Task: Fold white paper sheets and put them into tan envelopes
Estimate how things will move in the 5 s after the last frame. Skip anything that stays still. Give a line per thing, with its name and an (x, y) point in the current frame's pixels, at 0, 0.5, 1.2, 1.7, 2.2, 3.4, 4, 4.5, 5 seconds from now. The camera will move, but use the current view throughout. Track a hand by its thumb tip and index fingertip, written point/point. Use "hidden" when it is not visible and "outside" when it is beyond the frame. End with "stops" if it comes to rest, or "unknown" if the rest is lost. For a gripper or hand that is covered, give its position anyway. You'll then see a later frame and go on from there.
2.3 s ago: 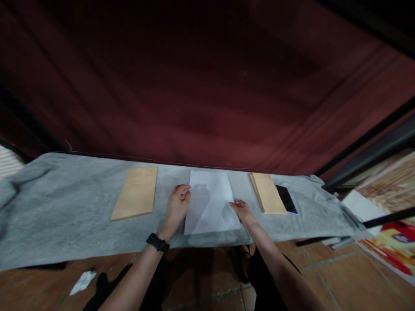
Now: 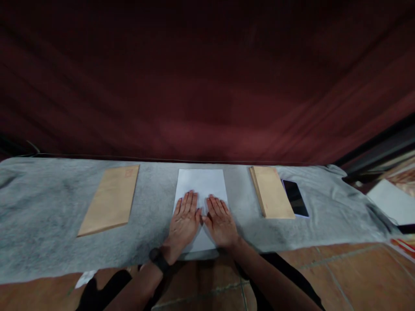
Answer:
white paper sheet: (202, 207) (202, 207) (202, 207) (202, 207) (202, 207) (201, 209) (199, 203) (200, 197) (205, 203)
left hand: (199, 211)/(197, 195) (183, 209)/(177, 194) (201, 231)/(200, 212) (185, 211)/(178, 197) (203, 193)/(205, 180) unknown
right hand: (205, 217)/(207, 200) (222, 212)/(227, 196) (208, 228)/(209, 209) (217, 210)/(221, 194) (203, 185)/(203, 178) (223, 187)/(223, 186) (226, 185)/(224, 188) (220, 189)/(219, 188) (226, 192)/(226, 189)

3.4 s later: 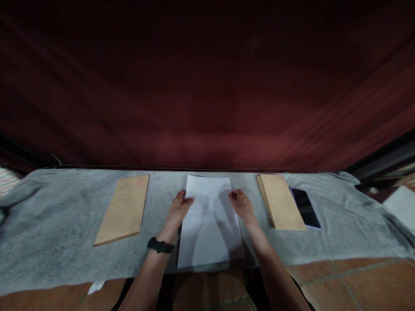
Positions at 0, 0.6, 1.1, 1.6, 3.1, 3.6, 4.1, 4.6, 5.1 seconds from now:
white paper sheet: (209, 219) (208, 214) (209, 208) (213, 213) stops
right hand: (231, 195)/(230, 195) (234, 195)/(231, 197) (228, 199)/(226, 197) (233, 202)/(233, 198) (233, 209)/(236, 197) (236, 210)/(236, 202) (235, 214)/(235, 200) (223, 218)/(224, 204) (218, 226)/(221, 208)

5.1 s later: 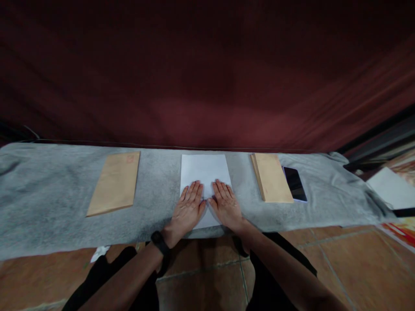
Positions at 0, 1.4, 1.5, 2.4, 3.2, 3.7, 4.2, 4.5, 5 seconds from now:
white paper sheet: (206, 189) (206, 189) (206, 189) (206, 189) (206, 189) (206, 189) (206, 189) (208, 187) (212, 181)
left hand: (203, 202)/(202, 187) (206, 214)/(207, 196) (204, 212)/(204, 194) (205, 186)/(204, 174) (190, 173)/(186, 163) (201, 187)/(200, 172) (201, 227)/(216, 211) (196, 216)/(206, 209) (191, 201)/(192, 198)
right hand: (210, 200)/(213, 184) (210, 210)/(210, 192) (212, 208)/(213, 191) (213, 181)/(213, 172) (217, 171)/(221, 162) (230, 176)/(233, 168) (236, 185)/(234, 176) (239, 190)/(229, 180) (232, 195)/(243, 205)

